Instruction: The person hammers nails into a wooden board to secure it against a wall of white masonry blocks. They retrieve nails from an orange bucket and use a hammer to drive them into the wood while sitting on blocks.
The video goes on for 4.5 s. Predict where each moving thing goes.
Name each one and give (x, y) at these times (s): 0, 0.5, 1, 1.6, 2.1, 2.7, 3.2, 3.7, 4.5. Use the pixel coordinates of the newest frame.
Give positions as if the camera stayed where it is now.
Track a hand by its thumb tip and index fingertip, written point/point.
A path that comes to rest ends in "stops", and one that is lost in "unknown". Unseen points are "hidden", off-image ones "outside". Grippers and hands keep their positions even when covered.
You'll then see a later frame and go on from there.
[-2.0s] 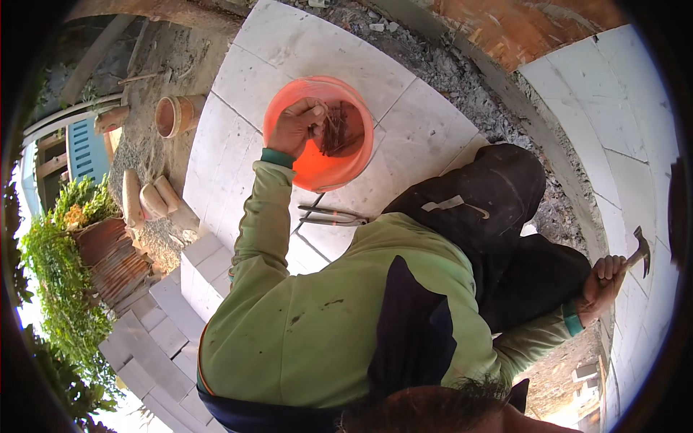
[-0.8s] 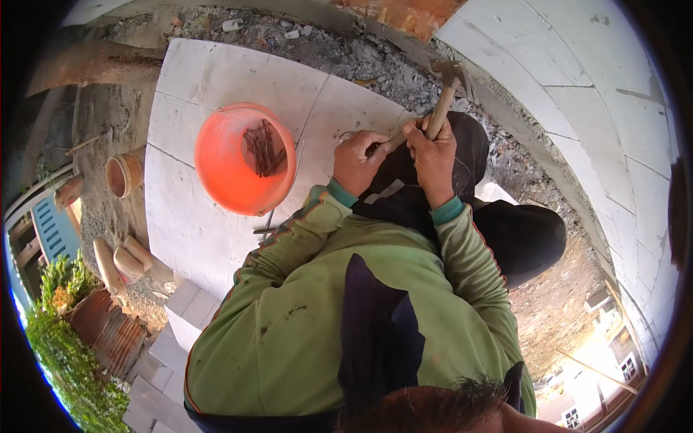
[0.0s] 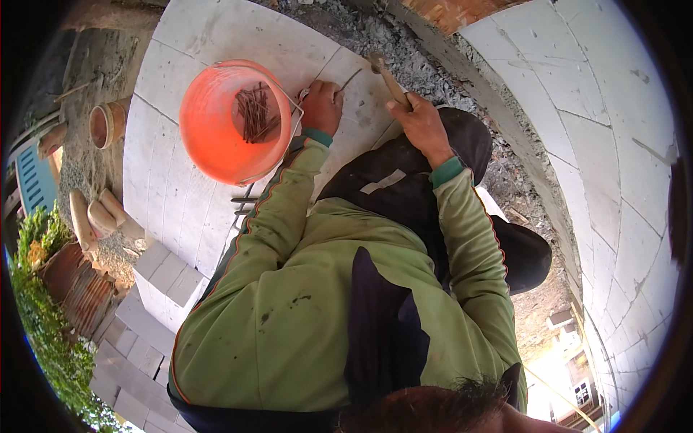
claw hammer with wooden handle: (391, 83) (382, 83) (366, 71) (380, 73) (486, 71) (463, 63) (397, 14) (373, 9) (386, 27)
metal nail: (350, 80) (347, 76) (351, 77) (351, 76) (406, 14) outside outside outside hidden
left hand: (341, 92)/(338, 90) (339, 91)/(336, 91) (347, 90)/(339, 87) (347, 90)/(340, 90) (405, 27)/(406, 25) outside outside outside (337, 35)/(327, 31)
right hand: (389, 105)/(403, 110) (389, 104)/(400, 104) (380, 100)/(393, 88) (392, 94)/(405, 88) (476, 88)/(466, 98) (458, 81)/(450, 92) (408, 31)/(417, 20) (391, 12)/(400, 2) (397, 19)/(403, 5)

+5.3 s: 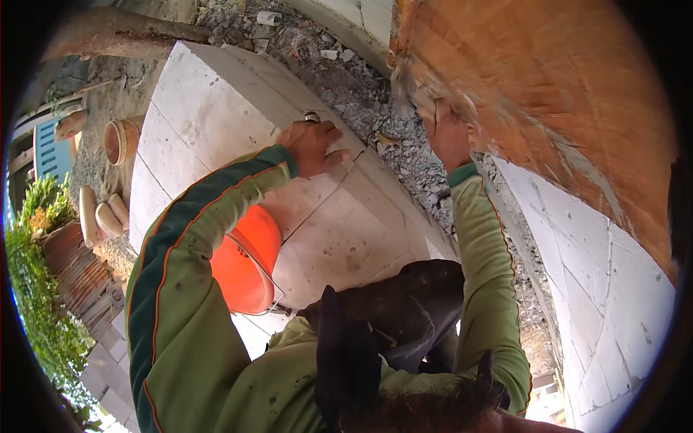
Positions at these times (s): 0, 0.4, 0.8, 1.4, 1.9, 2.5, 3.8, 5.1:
claw hammer with wooden handle: (416, 95) (413, 92) (406, 110) (411, 103) (416, 339) outside hidden outside
orange plastic bucket: (245, 260) (245, 260) (245, 260) (245, 260) (245, 260) (239, 271) (563, 406) outside
left hand: (340, 156)/(335, 137) (340, 156)/(336, 138) (341, 156)/(336, 139) (344, 150)/(339, 133) (340, 140)/(339, 122) (280, 270)/(275, 246) (568, 427)/(578, 418) outside
right hand: (420, 124)/(430, 115) (417, 116)/(431, 106) (413, 117)/(425, 107) (416, 126)/(431, 120) (394, 367)/(398, 358) outside (458, 363)/(451, 360) outside

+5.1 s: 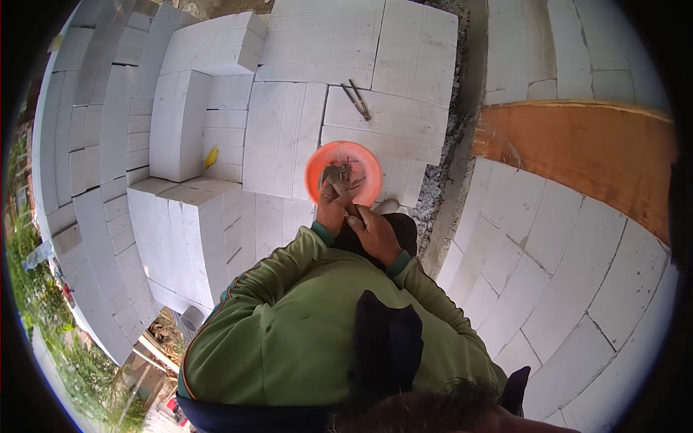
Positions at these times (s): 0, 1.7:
claw hammer with wooden handle: (342, 193) (288, 140)
orange plastic bucket: (343, 176) (312, 141)
left hand: (349, 194)/(348, 184) (296, 137)/(296, 136)
right hand: (356, 217)/(358, 208) (477, 134)/(479, 128)

